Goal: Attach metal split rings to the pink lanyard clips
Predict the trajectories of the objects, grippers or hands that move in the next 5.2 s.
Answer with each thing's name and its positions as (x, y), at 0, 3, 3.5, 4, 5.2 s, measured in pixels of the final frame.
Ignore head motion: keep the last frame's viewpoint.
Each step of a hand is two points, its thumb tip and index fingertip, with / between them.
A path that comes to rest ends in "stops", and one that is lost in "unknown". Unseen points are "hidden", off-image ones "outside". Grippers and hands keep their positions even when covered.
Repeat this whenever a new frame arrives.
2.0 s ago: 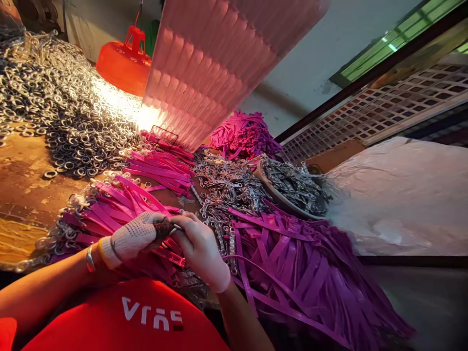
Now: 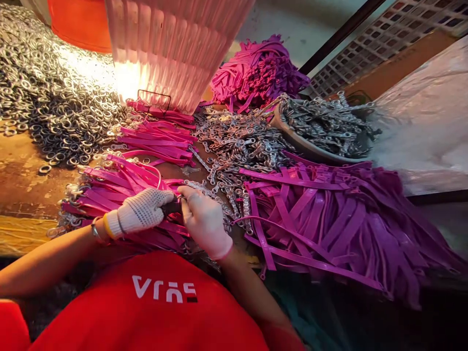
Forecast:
handful of metal split rings: hidden hidden hidden (107, 162) (165, 215)
pink lanyard strap: (150, 170) (144, 189) (144, 189) (144, 189) hidden
metal lanyard clip: (180, 199) (203, 218) (203, 218) hidden hidden
metal lanyard clip: hidden hidden hidden (233, 191) (177, 210)

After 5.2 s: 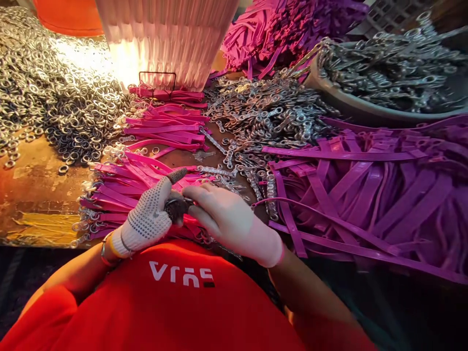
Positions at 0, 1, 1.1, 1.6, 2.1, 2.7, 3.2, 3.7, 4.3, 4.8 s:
handful of metal split rings: (175, 208) hidden hidden (175, 156) hidden hidden hidden hidden (164, 209) (162, 216)
pink lanyard strap: hidden (154, 144) (153, 146) (151, 155) (155, 164) (154, 169) (174, 214) (160, 220) stops
metal lanyard clip: (190, 200) (213, 185) (208, 186) (201, 173) (189, 190) (188, 198) (211, 234) (219, 234) stops
metal lanyard clip: hidden hidden hidden hidden hidden hidden hidden (272, 178) (262, 183) (178, 205)
left hand: (182, 209)/(187, 172) (192, 147)/(192, 148) (195, 146)/(195, 147) (183, 156)/(187, 162) (178, 201)/(181, 206) (176, 200)/(172, 209) (156, 190)/(160, 195) unknown
right hand: (191, 205)/(183, 196) (216, 187)/(210, 184) (217, 186)/(209, 177) (207, 173)/(197, 164) (194, 194)/(187, 185) (184, 202)/(190, 198) (185, 202)/(200, 200) (266, 177)/(271, 177) (261, 187)/(263, 179) (188, 209)/(171, 201)

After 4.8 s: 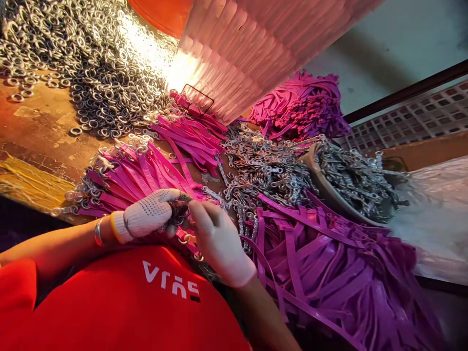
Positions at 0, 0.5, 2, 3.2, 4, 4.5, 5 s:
handful of metal split rings: (178, 214) (181, 232) hidden hidden hidden hidden hidden
pink lanyard strap: hidden hidden (163, 159) (178, 159) (180, 167) (181, 188) (170, 173)
metal lanyard clip: (189, 210) (195, 215) (224, 191) (200, 192) (191, 204) (220, 221) hidden
left hand: (190, 211)/(195, 213) (204, 198)/(194, 208) (193, 178)/(201, 177) unknown
right hand: (196, 217)/(184, 204) (197, 219)/(187, 211) (231, 196)/(224, 184) (205, 197)/(201, 188) (191, 205)/(197, 204) (209, 221)/(213, 214) (175, 206)/(182, 187)

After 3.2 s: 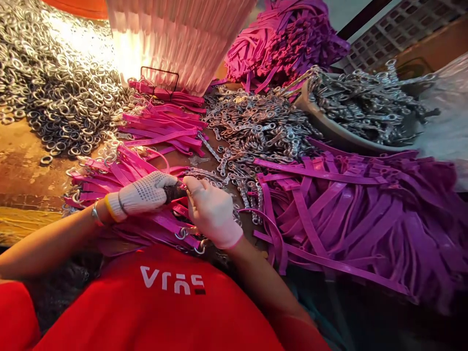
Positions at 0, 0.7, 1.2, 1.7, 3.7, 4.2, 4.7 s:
handful of metal split rings: hidden hidden hidden (40, 93) hidden hidden (99, 127)
pink lanyard strap: (157, 156) (163, 163) (168, 185) (154, 173) stops
metal lanyard clip: (183, 185) (179, 199) (211, 209) hidden hidden hidden hidden
metal lanyard clip: hidden hidden hidden hidden hidden (249, 181) (248, 164)
right hand: (189, 189)/(183, 181) (180, 201)/(186, 197) (197, 215)/(204, 203) (162, 208)/(164, 186) (165, 189)/(169, 176) (251, 178)/(248, 176) (262, 157)/(255, 156)

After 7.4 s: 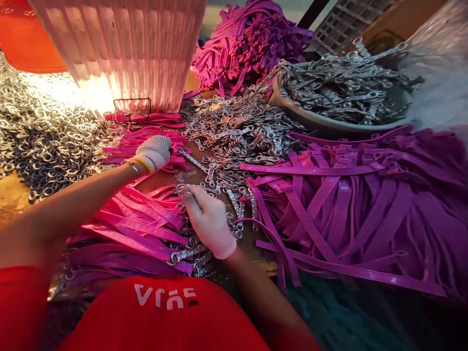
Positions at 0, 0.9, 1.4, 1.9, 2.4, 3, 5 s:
handful of metal split rings: hidden hidden hidden hidden (142, 212) (142, 230) (171, 210)
pink lanyard strap: (139, 156) (133, 189) (136, 188) (140, 189) (156, 201) (136, 196) hidden
metal lanyard clip: (184, 192) (163, 204) (171, 214) (173, 215) (196, 208) hidden hidden
metal lanyard clip: hidden hidden hidden hidden hidden (231, 192) (185, 208)
left hand: (171, 156)/(171, 158) (157, 222)/(159, 222) (155, 221)/(160, 227) (159, 219)/(164, 224) (159, 194)/(160, 202) (157, 214)/(162, 220) (166, 222)/(179, 218)
right hand: (187, 193)/(181, 196) (167, 207)/(162, 200) (168, 220)/(166, 213) (173, 218)/(173, 214) (196, 208)/(200, 206) (232, 193)/(230, 188) (193, 209)/(184, 203)

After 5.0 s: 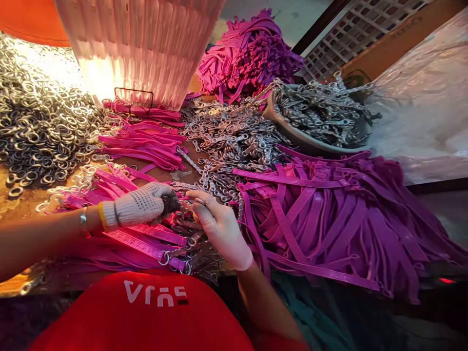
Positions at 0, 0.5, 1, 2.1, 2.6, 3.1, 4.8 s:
handful of metal split rings: (170, 204) (177, 198) hidden (147, 212) (135, 212) (119, 211) (134, 224)
pink lanyard strap: hidden hidden hidden (126, 175) (140, 197) (146, 198) hidden
metal lanyard clip: (188, 202) (187, 208) (190, 187) (157, 206) (175, 213) (199, 213) hidden
metal lanyard clip: hidden hidden hidden hidden hidden (234, 202) (149, 214)
left hand: (166, 215)/(178, 212) (179, 195)/(182, 203) unknown
right hand: (192, 205)/(183, 198) (182, 208)/(184, 221) (196, 195)/(188, 185) (162, 214)/(162, 197) (166, 218)/(173, 211) (237, 203)/(243, 206) (147, 222)/(149, 216)

